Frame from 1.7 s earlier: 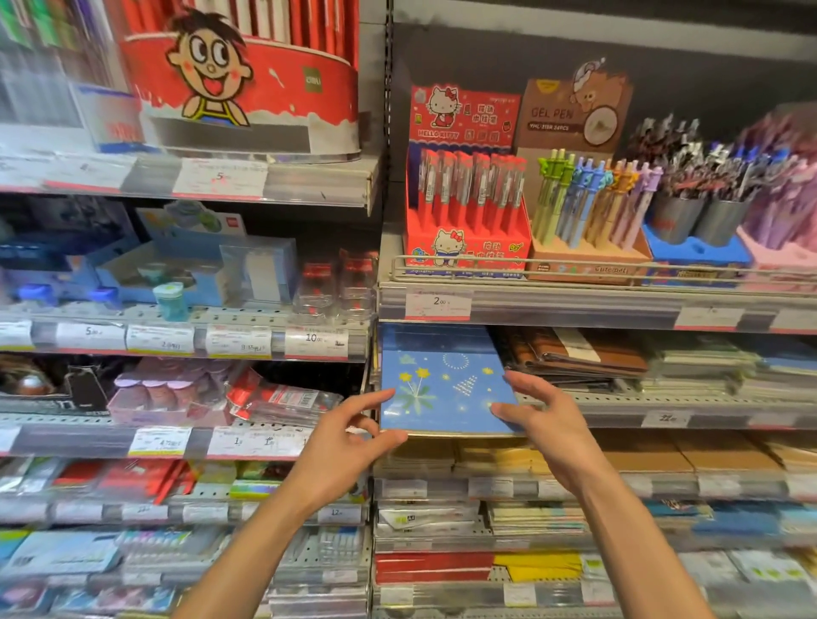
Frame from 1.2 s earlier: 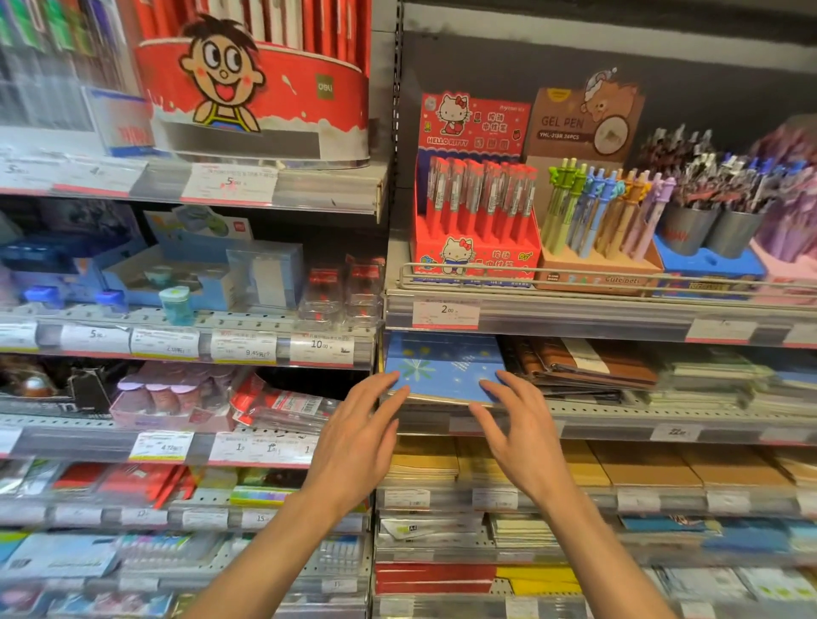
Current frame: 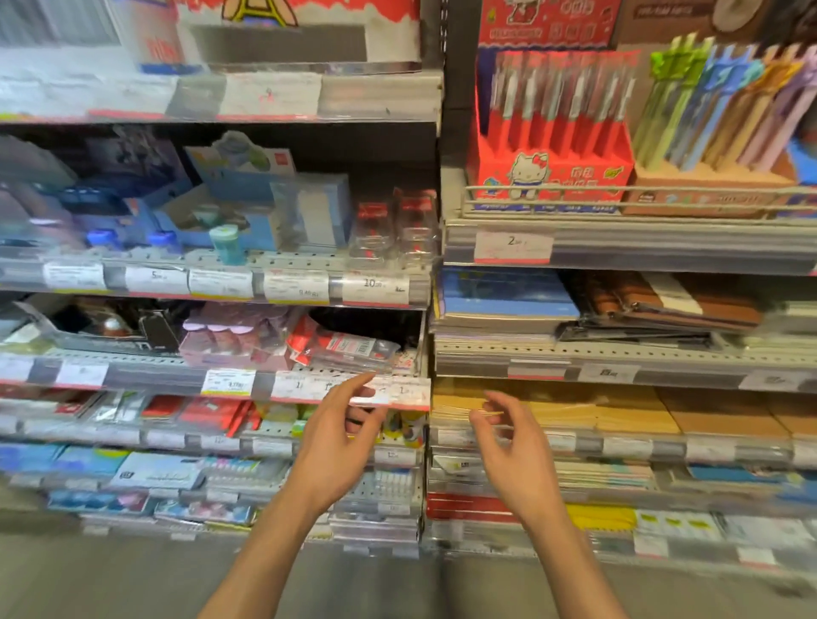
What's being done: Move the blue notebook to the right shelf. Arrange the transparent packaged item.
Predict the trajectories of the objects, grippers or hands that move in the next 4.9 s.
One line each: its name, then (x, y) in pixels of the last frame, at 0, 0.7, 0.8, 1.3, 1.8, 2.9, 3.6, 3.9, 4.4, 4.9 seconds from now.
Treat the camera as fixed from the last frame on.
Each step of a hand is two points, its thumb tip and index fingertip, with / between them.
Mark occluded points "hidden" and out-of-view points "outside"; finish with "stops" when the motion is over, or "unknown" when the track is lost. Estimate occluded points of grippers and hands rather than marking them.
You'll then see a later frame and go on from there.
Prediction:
transparent package with red label: (347, 348) (347, 348) (347, 348) (345, 345) (340, 346) (338, 204) (373, 185) (359, 183) (334, 186) (334, 186)
transparent package with red label: hidden hidden hidden hidden hidden (214, 323) (214, 323) (214, 323) (214, 323) (318, 344)
left hand: (382, 407)/(374, 372) (247, 373)/(253, 351) (251, 366)/(262, 345) (311, 358)/(319, 334) (305, 355)/(315, 341) (278, 233)/(286, 197) (282, 227)/(297, 185) (281, 226)/(296, 191) (257, 316)/(271, 302) (302, 360)/(319, 334)
right hand: (475, 412)/(483, 392) (350, 397)/(361, 384) (354, 383)/(368, 370) (360, 357)/(368, 333) (362, 360)/(365, 340) (364, 252)/(389, 236) (397, 219)/(417, 209) (375, 206)/(405, 201) (350, 323)/(349, 315) (359, 367)/(364, 345)

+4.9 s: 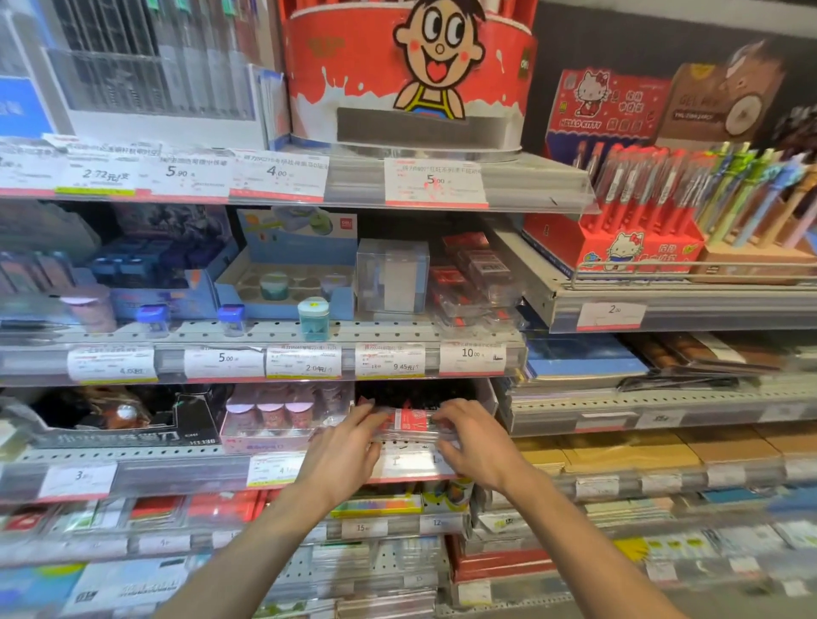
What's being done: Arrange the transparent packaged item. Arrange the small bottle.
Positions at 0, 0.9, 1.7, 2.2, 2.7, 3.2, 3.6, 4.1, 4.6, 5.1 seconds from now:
transparent package with red label: (415, 421) (412, 429) (449, 279) (459, 258) (459, 261) (464, 268) (459, 283) stops
left hand: (376, 437)/(387, 404) (383, 449)/(387, 425) (379, 302)/(390, 254) (355, 290)/(379, 251) (360, 289)/(379, 253) (370, 285)/(367, 245) (341, 383)/(339, 345) (247, 481)/(246, 446) (85, 446)/(101, 405) (159, 368)/(168, 340)
right hand: (438, 438)/(433, 412) (444, 447)/(439, 421) (477, 315)/(485, 296) (447, 275)/(469, 275) (455, 277)/(481, 280) (458, 291)/(480, 260) (445, 415)/(457, 383) (380, 496)/(387, 470) (248, 490)/(256, 458) (274, 359)/(286, 334)

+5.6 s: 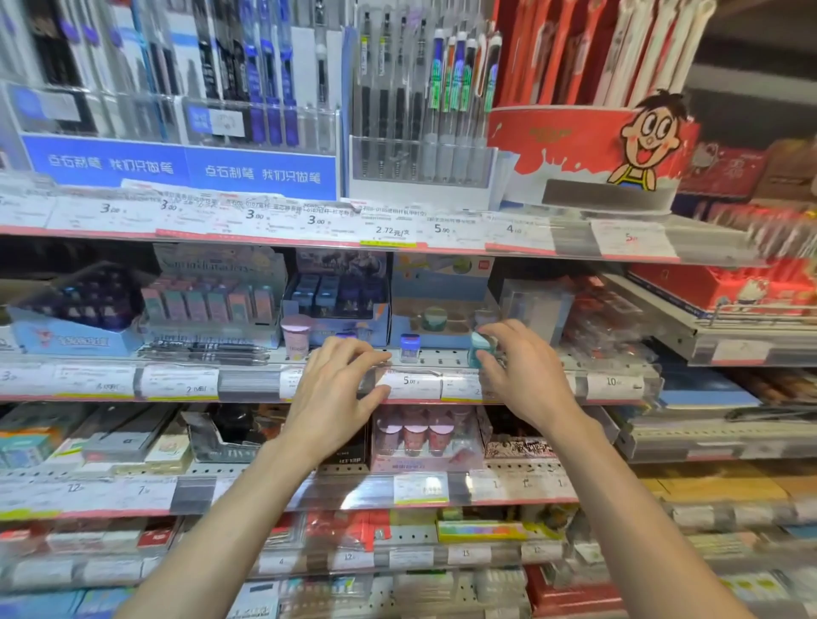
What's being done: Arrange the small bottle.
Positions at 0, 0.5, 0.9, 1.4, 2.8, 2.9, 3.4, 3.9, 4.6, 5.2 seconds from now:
small teal bottle: (481, 347) (463, 313) (462, 316) (462, 321) (483, 320) stops
small blue-capped bottle: (410, 347) (410, 347) (410, 347) (410, 347) (353, 306) (353, 307) (347, 304) stops
small blue-capped bottle: (345, 336) (345, 336) (345, 336) (345, 336) (345, 336) (345, 336) (345, 336) (344, 344) (368, 291) (370, 302)
left hand: (386, 390)/(384, 357) (388, 389)/(386, 358) (388, 389)/(386, 358) (388, 390)/(386, 356) (326, 379)/(317, 358) stops
right hand: (480, 350)/(478, 328) (465, 319)/(460, 300) (463, 319)/(462, 302) (465, 329)/(459, 305) (350, 303)/(347, 297) (351, 305)/(346, 301) (357, 318)/(350, 315) (347, 344)/(343, 336) (372, 288)/(370, 279) (374, 292)/(363, 299)

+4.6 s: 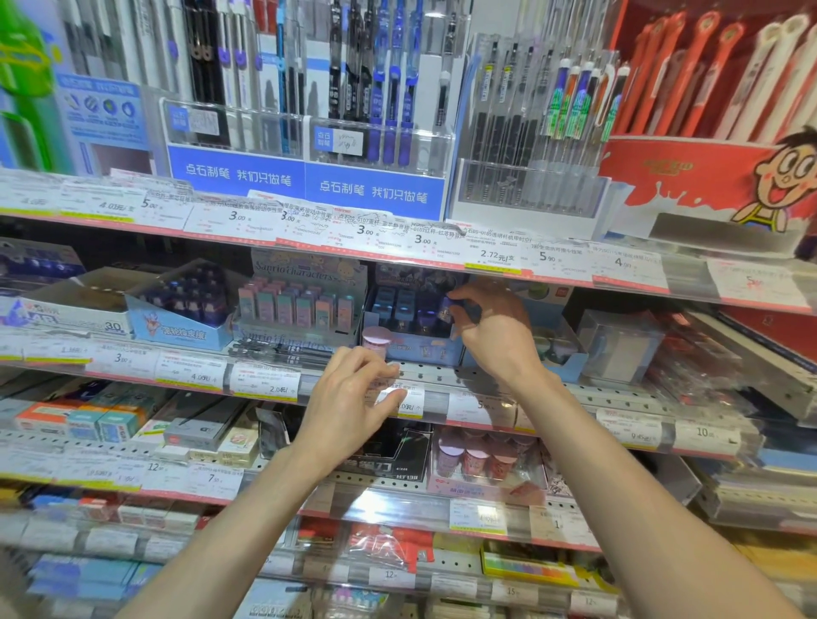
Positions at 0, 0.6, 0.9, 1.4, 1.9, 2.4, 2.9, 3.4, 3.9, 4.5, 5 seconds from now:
small pink cup-shaped bottle: (377, 342) (377, 342) (377, 342) (377, 342) (377, 342) (377, 344) (423, 346) (521, 457) (537, 466) (528, 467) (526, 469)
left hand: (403, 393)/(393, 370) (403, 393)/(393, 371) (403, 392)/(393, 371) (403, 393)/(395, 372) (379, 375)/(380, 368) (345, 371)/(339, 360) (393, 390)/(387, 367) (463, 409)/(449, 377) stops
right hand: (454, 308)/(451, 298) (454, 311)/(441, 317) (456, 310)/(444, 317) (461, 328)/(451, 333) (449, 325)/(441, 311) (366, 342)/(381, 324) (418, 346)/(422, 328) (521, 464)/(520, 441) (536, 470)/(537, 455) (531, 463)/(533, 455) (530, 475)/(535, 461)

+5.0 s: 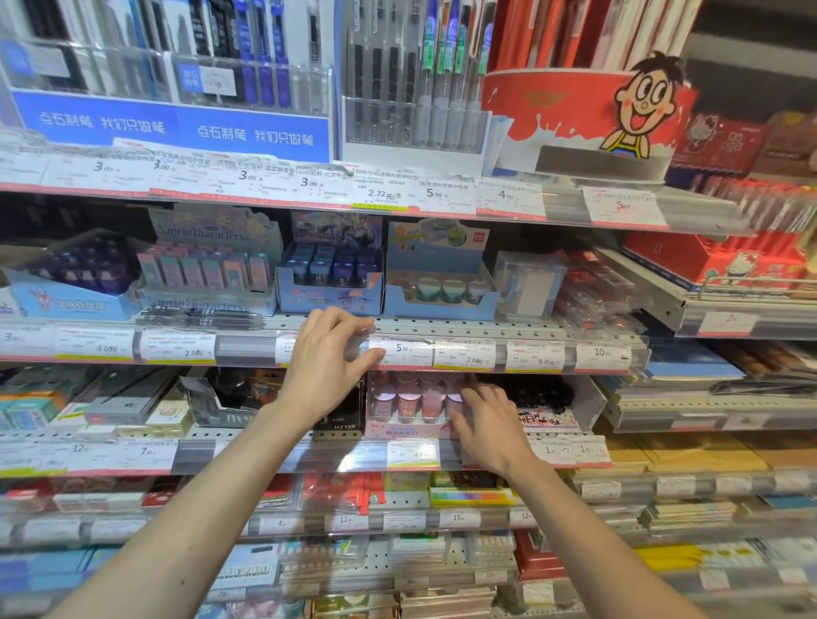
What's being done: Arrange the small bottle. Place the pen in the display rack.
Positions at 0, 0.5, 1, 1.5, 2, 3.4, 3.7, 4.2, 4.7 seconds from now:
black gel pen: (202, 316) (202, 316) (202, 316) (202, 316) (202, 316) (205, 312) (205, 301) (151, 280) (94, 138)
left hand: (380, 352)/(369, 321) (353, 402)/(339, 370) (248, 471)/(246, 439) (92, 433)/(95, 401) (125, 326)/(132, 298) (144, 316)/(157, 299) (142, 310)/(153, 297) (83, 281)/(103, 264) outside/(12, 96)
right hand: (455, 408)/(462, 397) (465, 424)/(467, 404) (388, 477)/(394, 453) (246, 445)/(259, 420) (224, 313)/(237, 299) (214, 308)/(216, 306) (212, 290)/(212, 288) (151, 279)/(153, 271) (69, 139)/(84, 131)

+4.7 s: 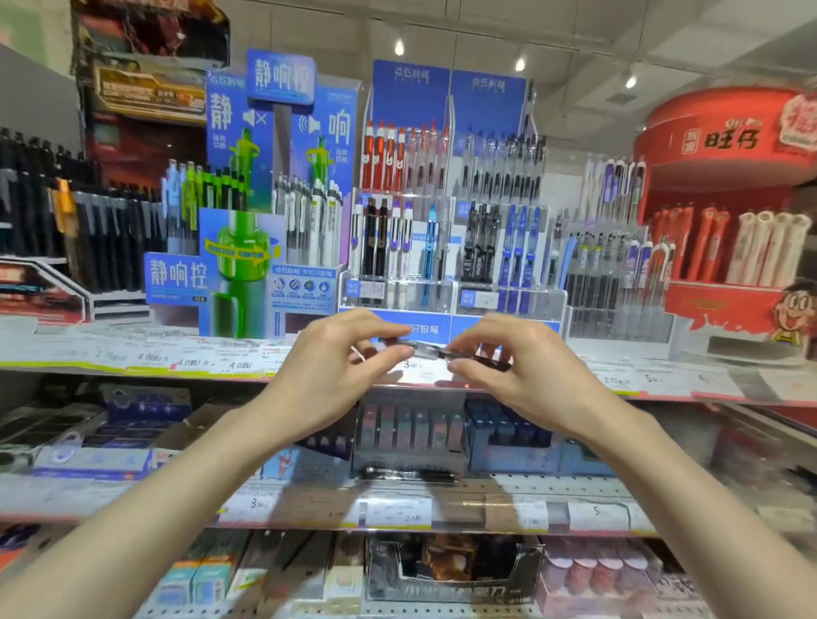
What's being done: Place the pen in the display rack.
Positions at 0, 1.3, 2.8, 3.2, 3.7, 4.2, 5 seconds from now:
black gel pen: (437, 352) (470, 250) (484, 256) stops
black gel pen: (408, 473) (408, 473) (408, 473) (408, 473) (413, 473) (422, 468) (425, 467)
left hand: (410, 351)/(412, 332) (414, 301)/(427, 273) (351, 503)/(354, 483) (368, 493)/(370, 474) (379, 488)/(382, 466) (381, 479)/(382, 461) (395, 481)/(402, 463)
right hand: (451, 362)/(448, 353) (465, 246)/(471, 245) (507, 508)/(505, 490) (467, 482)/(468, 475) (442, 478)/(447, 493) (449, 465)/(451, 462) (466, 460)/(466, 458)

